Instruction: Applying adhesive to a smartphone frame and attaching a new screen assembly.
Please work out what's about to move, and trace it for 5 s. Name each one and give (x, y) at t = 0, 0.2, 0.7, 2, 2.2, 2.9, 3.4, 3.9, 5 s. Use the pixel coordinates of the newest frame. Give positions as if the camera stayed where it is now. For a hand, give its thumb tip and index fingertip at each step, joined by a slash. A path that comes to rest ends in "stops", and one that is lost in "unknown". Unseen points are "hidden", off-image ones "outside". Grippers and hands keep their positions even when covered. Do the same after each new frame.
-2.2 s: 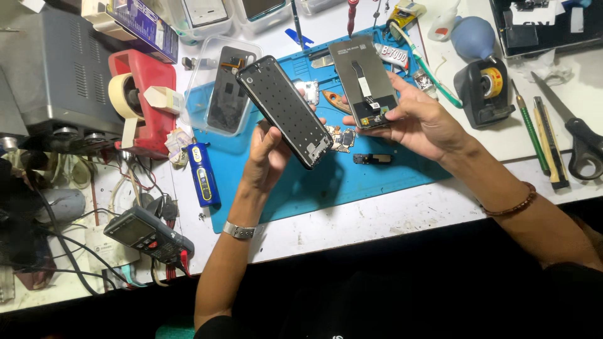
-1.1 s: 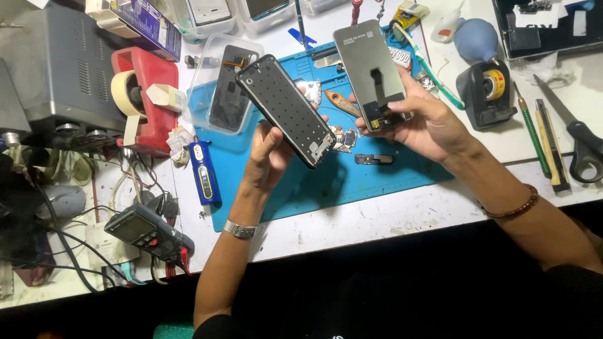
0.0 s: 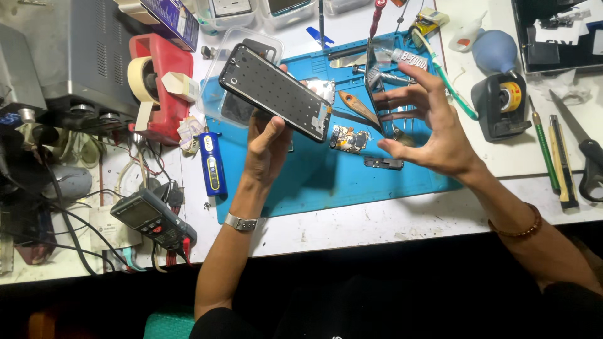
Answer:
black smartphone frame with battery: (275, 92) (281, 94) (287, 95) (291, 98) (312, 110) (329, 125) (329, 124) (331, 123) (359, 108)
smartphone screen assembly: (376, 89) (372, 89) (363, 96) (358, 101) (359, 105) (341, 113) (337, 120) (337, 118) hidden
left hand: (279, 117)/(277, 72) (292, 120)/(287, 78) (299, 124)/(290, 81) (302, 124)/(295, 78) (323, 135)/(317, 93) (346, 150)/(333, 106) (346, 149)/(334, 109) (350, 146)/(331, 110) (362, 160)/(333, 121)
right hand: (379, 145)/(400, 66) (378, 149)/(402, 66) (377, 152)/(400, 65) (374, 153)/(397, 68) (366, 153)/(379, 80) (354, 153)/(369, 84) (349, 159)/(359, 95) (350, 155)/(350, 107) (389, 119)/(365, 96)

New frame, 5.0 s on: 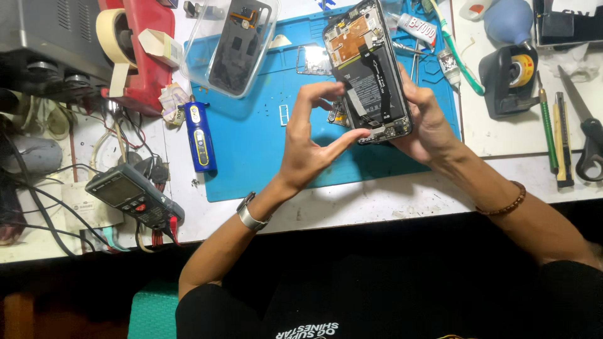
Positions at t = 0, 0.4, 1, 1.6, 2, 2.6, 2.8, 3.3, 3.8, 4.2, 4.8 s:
black smartphone frame with battery: (367, 73) (361, 76) (362, 70) (363, 73) (348, 87) (313, 94) (317, 97) (319, 100) (322, 103) (323, 102) (334, 110)
smartphone screen assembly: hidden hidden hidden hidden (354, 86) (315, 92) (319, 95) (320, 98) (324, 101) (325, 100) (336, 107)
left hand: (368, 132)/(339, 87) (370, 133)/(367, 123) (366, 128)/(362, 123) (366, 130)/(364, 124) (348, 113)/(323, 62) (301, 94)/(289, 53) (289, 89)/(288, 51) (290, 95)/(294, 52) (306, 106)/(294, 54) (308, 105)/(296, 55) (300, 103)/(309, 63)
right hand: (400, 87)/(372, 62) (399, 93)/(368, 69) (403, 83)/(370, 65) (405, 96)/(371, 72) (364, 121)/(356, 80) (349, 150)/(352, 102) (353, 137)/(358, 112) (359, 135)/(360, 129) (357, 144)/(356, 133) (364, 137)/(357, 130) (379, 145)/(383, 121)

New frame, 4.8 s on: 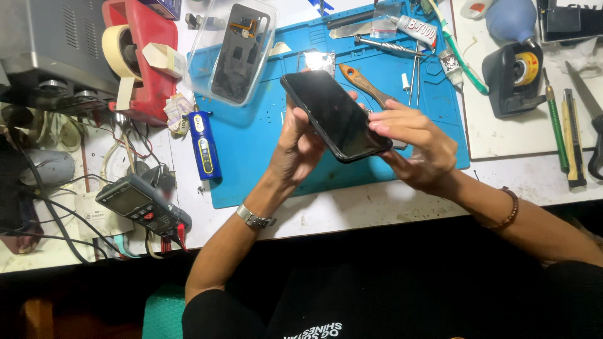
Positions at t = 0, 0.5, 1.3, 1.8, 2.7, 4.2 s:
black smartphone frame with battery: (334, 118) (368, 64) (353, 82) (354, 82) (357, 77) (387, 126)
smartphone screen assembly: (335, 115) hidden hidden hidden hidden (386, 134)
left hand: (299, 113)/(308, 71) (313, 101)/(284, 68) (333, 103)/(325, 105) (344, 112)/(334, 114) (337, 109)/(302, 74) (366, 151)/(377, 135)
right hand: (379, 152)/(382, 128) (432, 69)/(424, 63) (416, 81)/(405, 72) (414, 77)/(404, 69) (417, 72)/(407, 64) (402, 118)/(405, 94)

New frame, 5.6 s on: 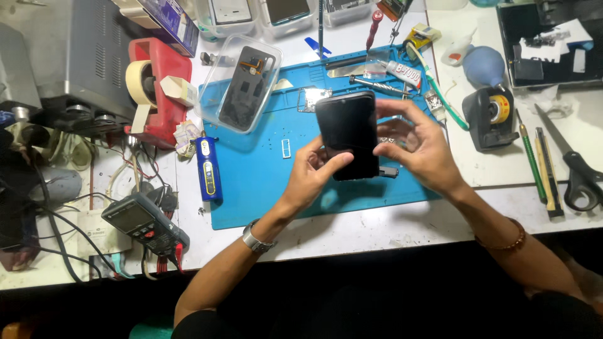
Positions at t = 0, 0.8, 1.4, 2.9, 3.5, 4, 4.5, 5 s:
black smartphone frame with battery: (348, 135) (325, 122) (335, 118) (312, 133) (313, 134) (312, 133) (330, 140) (313, 122)
smartphone screen assembly: (348, 137) (325, 122) (335, 118) hidden hidden hidden hidden hidden
left hand: (351, 157)/(349, 133) (338, 143)/(329, 127) (341, 143)/(290, 107) (323, 142)/(317, 118) (324, 143)/(318, 120) (323, 144)/(316, 111) (339, 153)/(335, 119) (322, 136)/(312, 107)
right hand: (372, 151)/(375, 104) (353, 150)/(359, 134) (358, 146)/(361, 136) unknown

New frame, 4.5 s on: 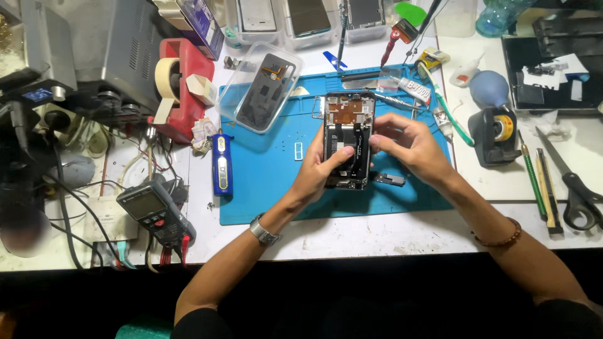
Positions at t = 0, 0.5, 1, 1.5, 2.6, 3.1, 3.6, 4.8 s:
black smartphone frame with battery: (349, 141) (332, 124) (329, 123) (308, 118) (355, 156) (356, 157) (355, 158) (355, 163)
phone motherboard: hidden hidden hidden (358, 157) (369, 123) (367, 129) (367, 132) (364, 136)
left hand: (357, 152)/(355, 122) (342, 137)/(334, 110) (330, 126)/(324, 107) (303, 112)/(295, 93) (355, 151)/(359, 126) (354, 145)/(363, 130) (354, 146)/(363, 133) (348, 137)/(360, 140)
right hand: (371, 140)/(364, 126) (363, 151)/(359, 131) (355, 157)/(349, 151) (363, 169)/(367, 150) (388, 125)/(386, 117) (386, 128)/(383, 121) (384, 129)/(384, 119) (377, 137)/(369, 131)

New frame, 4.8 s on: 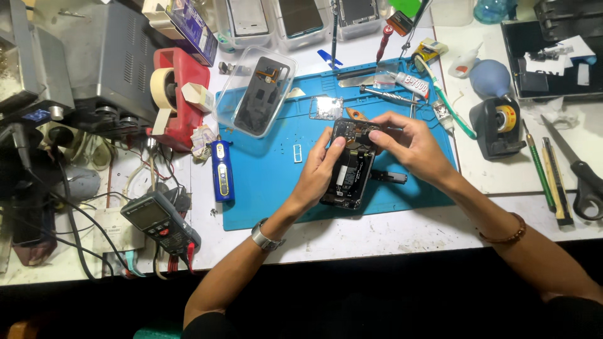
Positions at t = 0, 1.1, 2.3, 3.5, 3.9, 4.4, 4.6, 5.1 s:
black smartphone frame with battery: (351, 164) (338, 157) (341, 160) (356, 175) stops
phone motherboard: (356, 137) (337, 129) (341, 133) (362, 152) stops
left hand: (341, 139)/(354, 140) (332, 135)/(339, 123) (340, 147)/(342, 126) (357, 164)/(366, 148) (356, 165)/(362, 156) (358, 169)/(364, 161) (358, 169)/(363, 162) (360, 165)/(366, 155)
right hand: (372, 136)/(364, 129) (355, 160)/(347, 141) (358, 154)/(351, 140) (368, 143)/(359, 136) (370, 145)/(364, 141) (371, 148)/(366, 143) (370, 150)/(365, 145) (373, 140)/(363, 139)

